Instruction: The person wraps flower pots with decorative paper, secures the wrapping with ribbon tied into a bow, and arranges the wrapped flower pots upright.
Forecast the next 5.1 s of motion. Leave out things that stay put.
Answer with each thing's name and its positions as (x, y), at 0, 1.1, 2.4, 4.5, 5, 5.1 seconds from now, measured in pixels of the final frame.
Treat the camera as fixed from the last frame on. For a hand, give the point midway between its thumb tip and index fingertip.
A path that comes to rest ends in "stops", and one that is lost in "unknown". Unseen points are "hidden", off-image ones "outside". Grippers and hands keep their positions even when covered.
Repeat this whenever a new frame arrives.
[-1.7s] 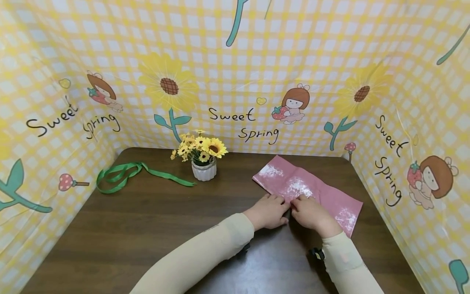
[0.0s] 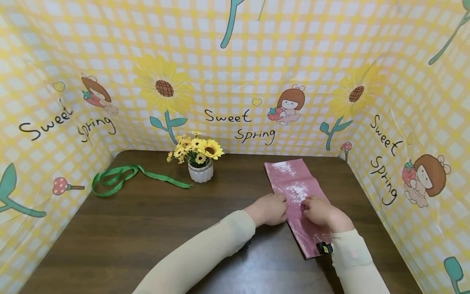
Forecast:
pink wrapping paper: (297, 201) (301, 197) (311, 197) (309, 204) (309, 208) (309, 208)
left hand: (277, 210) (279, 207) (278, 209) (312, 185) (323, 192) (320, 191)
right hand: (294, 209) (296, 202) (321, 199) unknown

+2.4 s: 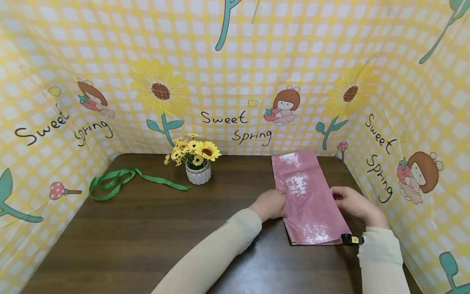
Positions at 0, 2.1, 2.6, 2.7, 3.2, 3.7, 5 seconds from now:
pink wrapping paper: (308, 196) (306, 204) (306, 207) (307, 207) (299, 201) (296, 199) (274, 199)
left hand: (275, 209) (308, 184) (320, 191) (317, 191) (289, 182) (267, 185) (237, 202)

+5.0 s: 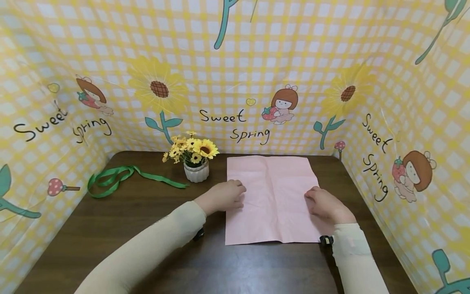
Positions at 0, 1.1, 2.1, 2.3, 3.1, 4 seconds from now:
pink wrapping paper: (272, 198) (269, 197) (256, 197) stops
left hand: (234, 200) (228, 206) (213, 205) (213, 205) (211, 195) (190, 165)
right hand: (299, 202) (297, 200) (283, 202) (283, 202) (288, 200) (288, 200)

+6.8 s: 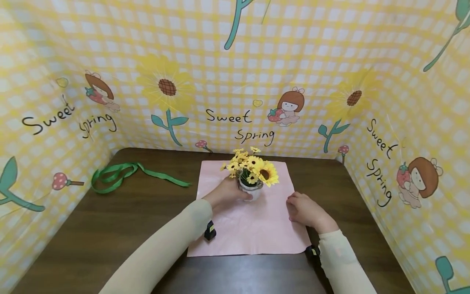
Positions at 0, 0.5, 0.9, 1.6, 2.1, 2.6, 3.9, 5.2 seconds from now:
pink wrapping paper: (247, 205) (236, 212) stops
white pot of yellow flowers: (250, 177) (240, 182) (240, 181) (238, 182) (240, 182) (259, 180) (277, 185) (277, 192)
left hand: (242, 182) (231, 189) (230, 191) (230, 195) (231, 196) (238, 186) (254, 186) (191, 177)
right hand: (279, 209) (270, 215) (257, 195) (231, 182) (232, 181) (250, 180) (251, 183) (257, 190)

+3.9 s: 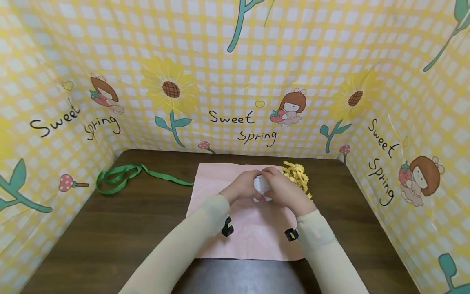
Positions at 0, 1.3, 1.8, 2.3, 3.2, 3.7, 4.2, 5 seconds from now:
pink wrapping paper: (242, 208) (242, 208) (238, 208) (239, 208) (238, 208) (235, 210) (234, 211) (225, 212)
white pot of yellow flowers: (281, 185) (281, 192) (281, 194) (281, 195) (281, 193) (276, 194) (273, 196) (258, 200)
left hand: (257, 186) (194, 178) (188, 190) (187, 194) (188, 189) (192, 183) (199, 180) (209, 177)
right hand: (254, 183) (260, 190) (260, 191) (260, 192) (261, 189) (258, 189) (253, 190) (238, 197)

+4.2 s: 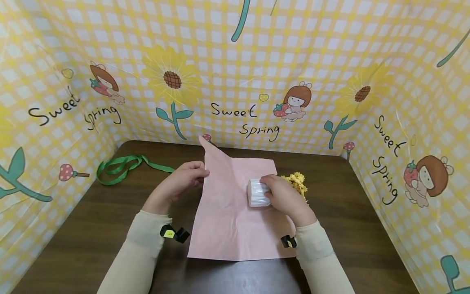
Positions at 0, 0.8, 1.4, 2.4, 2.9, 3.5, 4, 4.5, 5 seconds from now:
white pot of yellow flowers: (274, 192) (259, 196) (254, 199) (255, 199) (272, 191) (271, 213) (275, 211) stops
left hand: (199, 174) (210, 171) (222, 180) (235, 180) (240, 184) (240, 185) (241, 186) (225, 185) (225, 188)
right hand: (254, 186) (239, 193) (230, 197) (231, 196) (233, 194) (242, 191) (252, 182) (256, 187) (257, 189)

